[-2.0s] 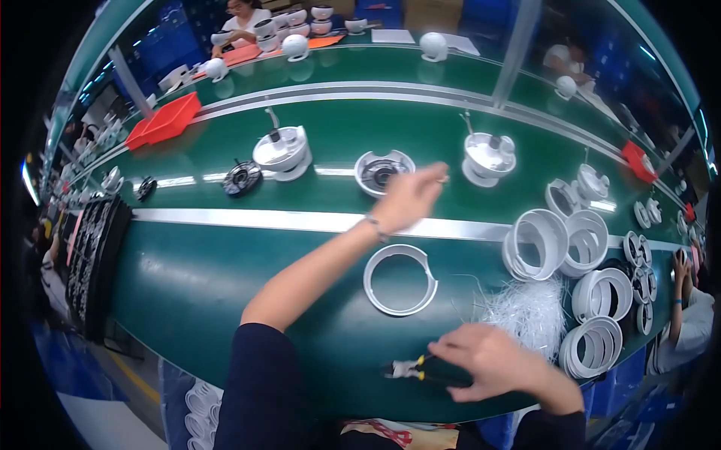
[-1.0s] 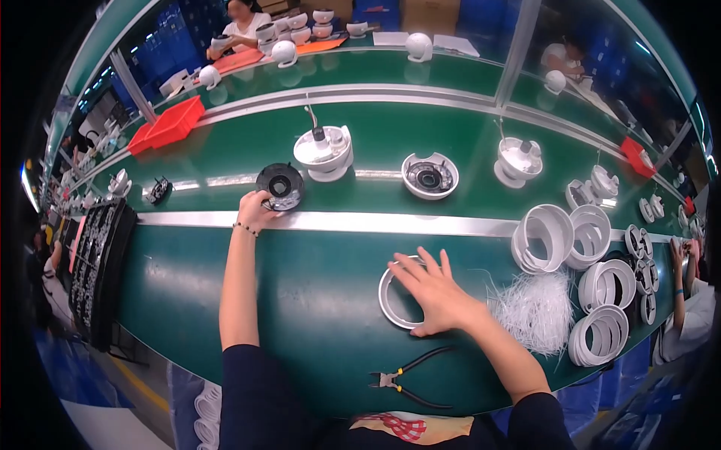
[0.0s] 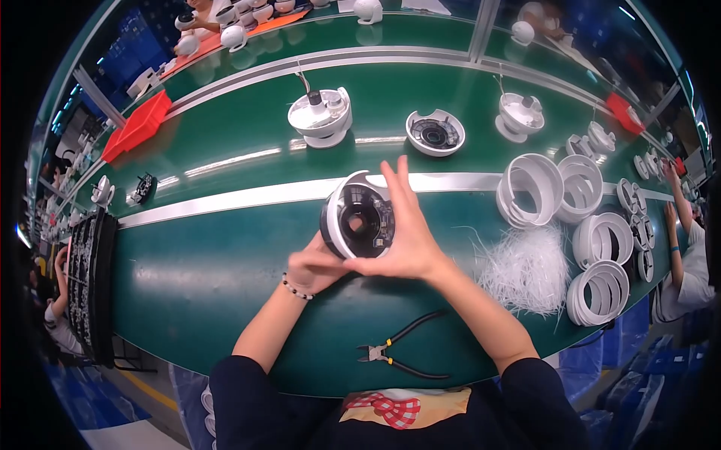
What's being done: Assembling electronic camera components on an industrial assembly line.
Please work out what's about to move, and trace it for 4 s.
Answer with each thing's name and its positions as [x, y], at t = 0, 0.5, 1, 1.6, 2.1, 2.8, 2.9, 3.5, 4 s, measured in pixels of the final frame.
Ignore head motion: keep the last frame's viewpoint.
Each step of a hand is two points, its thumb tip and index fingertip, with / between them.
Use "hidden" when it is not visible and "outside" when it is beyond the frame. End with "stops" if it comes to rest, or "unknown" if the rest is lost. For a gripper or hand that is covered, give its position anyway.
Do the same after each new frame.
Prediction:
white plastic ring: [360, 216] [321, 245] [306, 251] [271, 221] [247, 147] [274, 192] [270, 192] [269, 194] [264, 185]
black round camera module: [358, 222] [315, 246] [301, 252] [268, 225] [248, 147] [278, 188] [275, 187] [281, 188] [289, 179]
left hand: [335, 246]/[360, 199] [275, 216]/[328, 206] [263, 213]/[320, 210] [235, 206]/[271, 195] [223, 145]/[234, 145] [251, 196]/[251, 170] [249, 200]/[247, 172] [243, 184]/[247, 162] [243, 179]/[247, 152]
right hand: [352, 264]/[392, 161] [329, 294]/[333, 193] [316, 293]/[316, 197] [280, 273]/[300, 190] [341, 383]/[319, 330] [334, 167]/[313, 193] [331, 168]/[310, 194] [320, 150]/[317, 181] [325, 129]/[326, 153]

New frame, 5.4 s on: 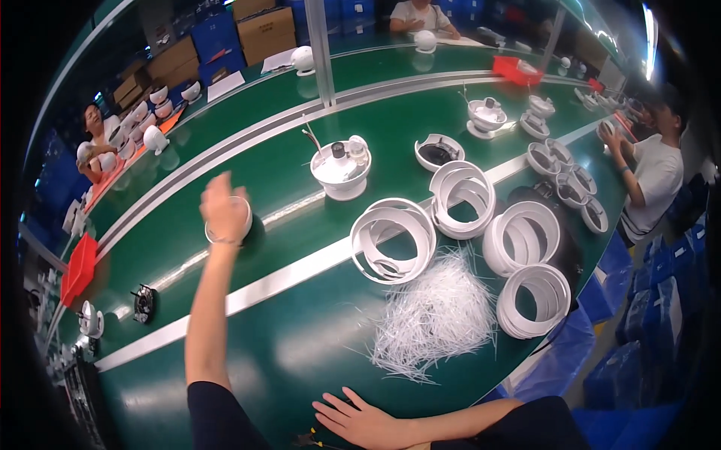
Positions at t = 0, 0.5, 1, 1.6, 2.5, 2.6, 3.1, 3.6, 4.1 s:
black and yellow cutting pliers: [315, 439] [339, 420] [330, 359] [277, 357] outside outside outside [306, 439] [306, 439]
white camera base with wires: [341, 168] [307, 174] [284, 374] [247, 409] [247, 409] [247, 409] [272, 388] [208, 247] [218, 246]
black round camera module: [143, 303] [143, 303] [143, 303] [143, 303] [143, 303] [143, 303] [143, 303] [143, 303] [193, 278]
left hand: [240, 191]/[226, 177] [279, 182]/[286, 180] [270, 369]/[247, 342] [246, 372]/[243, 368] [252, 395]/[256, 386] [224, 379]/[220, 360] [243, 389]/[250, 370] [198, 244]/[196, 244] [183, 275]/[173, 264]
right hand: [352, 449]/[319, 416] [366, 436]/[344, 417] [381, 373]/[341, 334] [320, 353]/[277, 336] outside/[408, 449] outside outside outside/[297, 442] [327, 264]/[312, 255]

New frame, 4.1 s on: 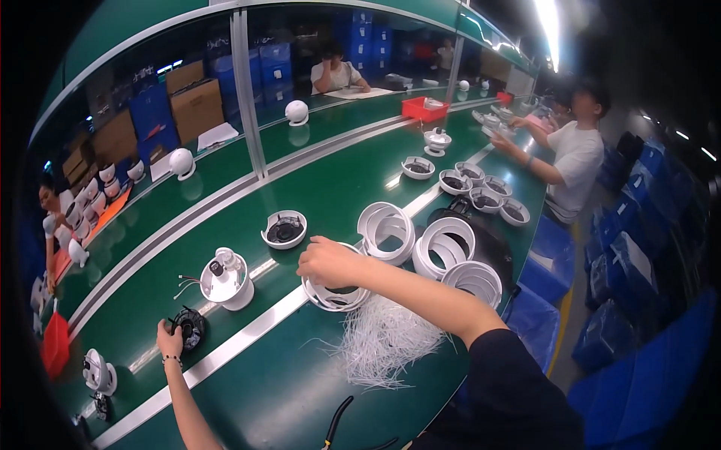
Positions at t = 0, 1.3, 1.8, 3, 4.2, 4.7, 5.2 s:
black round camera module: [188, 330] [199, 393] [197, 420] [170, 449] outside hidden hidden
white plastic ring: [336, 277] [247, 430] [201, 413] [173, 446] outside outside outside
left hand: [177, 329]/[163, 320] [217, 399]/[182, 389] [173, 420]/[205, 389] [154, 422]/[182, 409] [136, 432]/[159, 421] [135, 444]/[148, 432] [134, 448]/[135, 423]
right hand: [318, 279]/[305, 274] [277, 449]/[237, 391] [227, 433]/[208, 363] outside/[170, 402] outside/[147, 411] outside/[136, 428] [155, 435]/[150, 406]

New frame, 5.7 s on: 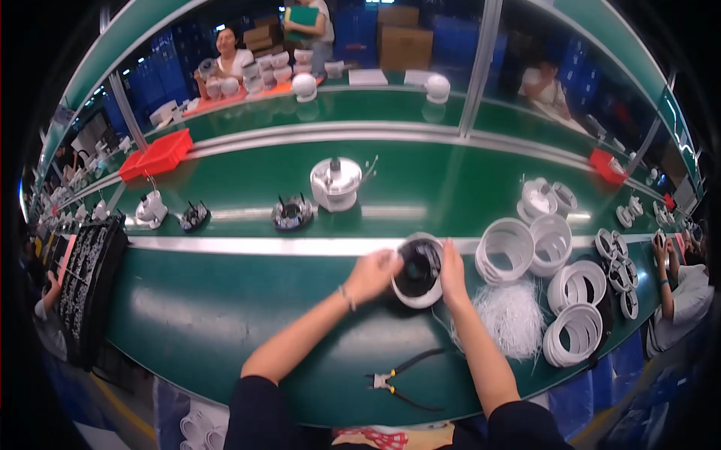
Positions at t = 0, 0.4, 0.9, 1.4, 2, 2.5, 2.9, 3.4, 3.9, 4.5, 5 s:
black and yellow cutting pliers: [392, 381] [392, 381] [395, 323] [382, 191] [413, 189] [330, 379] [298, 386] stops
black round camera module: [418, 268] [390, 204] stops
white plastic ring: [419, 271] [391, 204] stops
black round camera module: [292, 213] [292, 213] [292, 213] [292, 213] [292, 213] [292, 213] [305, 221] [260, 265] [219, 248] [218, 263] [180, 284]
white plastic ring: hidden hidden hidden hidden hidden [419, 261] [419, 261] [438, 252] [289, 284] [237, 268] [184, 283]
left hand: [401, 259]/[402, 262] [375, 195]/[381, 206] [354, 183]/[360, 172] [357, 173]/[358, 171] [365, 174]/[365, 172] [317, 205]/[298, 187] [300, 214]/[300, 205] [261, 270]/[265, 249] [248, 265]/[243, 242] [252, 278]/[248, 258] [202, 255]/[231, 256]
right hand: [447, 243]/[442, 247] [399, 420]/[388, 365] [411, 346]/[406, 310] [383, 214]/[398, 203] [414, 224]/[424, 201] [342, 401]/[337, 371] [389, 306]/[395, 279] [462, 217]/[462, 215] [338, 291]/[339, 255] [254, 294]/[298, 243] [215, 316]/[220, 246]

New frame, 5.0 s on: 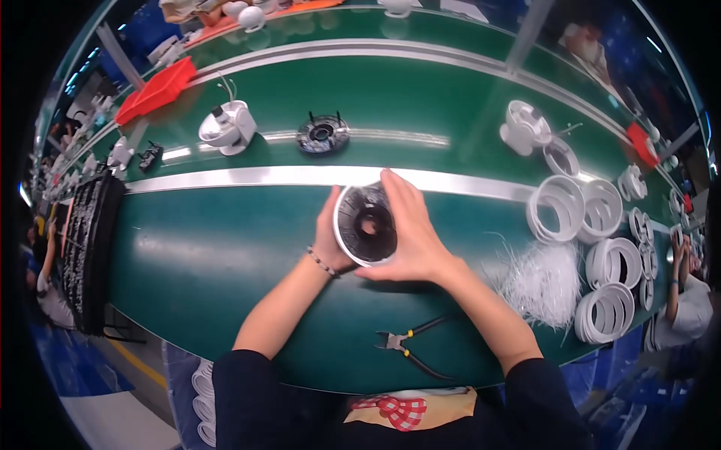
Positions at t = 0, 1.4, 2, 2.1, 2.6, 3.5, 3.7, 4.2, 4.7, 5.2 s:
black round camera module: [370, 225] [285, 244] [429, 154] [439, 140] [445, 129] stops
white plastic ring: [367, 224] [289, 243] [433, 154] [443, 140] [445, 129] stops
black round camera module: [322, 135] [322, 135] [322, 135] [322, 135] [364, 139] [236, 146] [221, 159] [193, 198] [166, 211] [169, 210]
white plastic ring: hidden [544, 222] [544, 222] [544, 222] [535, 216] [316, 261] [330, 220] [212, 192] [196, 206] [192, 208]
left hand: [334, 184]/[382, 186] [291, 184]/[349, 197] [411, 126]/[434, 131] [421, 115]/[442, 126] [373, 128]/[365, 104] [266, 155]/[268, 140] [249, 169]/[251, 152] [197, 169]/[247, 165] unknown
right hand: [367, 266]/[393, 172] [342, 282]/[329, 188] [469, 221]/[495, 175] [510, 216]/[528, 182] [549, 191]/[544, 180] [324, 299]/[346, 212] [318, 254]/[377, 178] [217, 243]/[257, 143] [204, 258]/[230, 157] [192, 255]/[208, 163]

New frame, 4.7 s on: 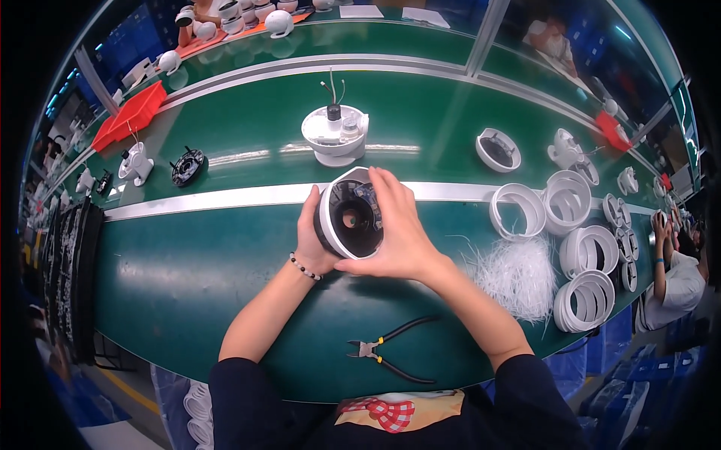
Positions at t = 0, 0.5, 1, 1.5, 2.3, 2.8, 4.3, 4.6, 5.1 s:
black and yellow cutting pliers: [380, 350] [380, 350] [380, 350] [380, 350] [380, 350] [380, 350] [378, 352] [435, 260] [376, 280]
black round camera module: [351, 218] [306, 220] [280, 213] [241, 235] [197, 226] [182, 219] [262, 137] stops
white plastic ring: [354, 214] [324, 217] [308, 212] [277, 226] [232, 217] [209, 212] [264, 136] stops
white camera base with wires: [336, 134] [336, 134] [336, 134] [336, 134] [336, 134] [336, 134] [343, 136] [262, 279] [222, 312]
right hand: [345, 263]/[377, 169] [322, 264]/[350, 172] [298, 263]/[335, 166] [267, 262]/[305, 177] [234, 264]/[255, 154] [204, 250]/[232, 160] [368, 438]/[362, 371] [383, 346]/[385, 253] [305, 345]/[266, 264]

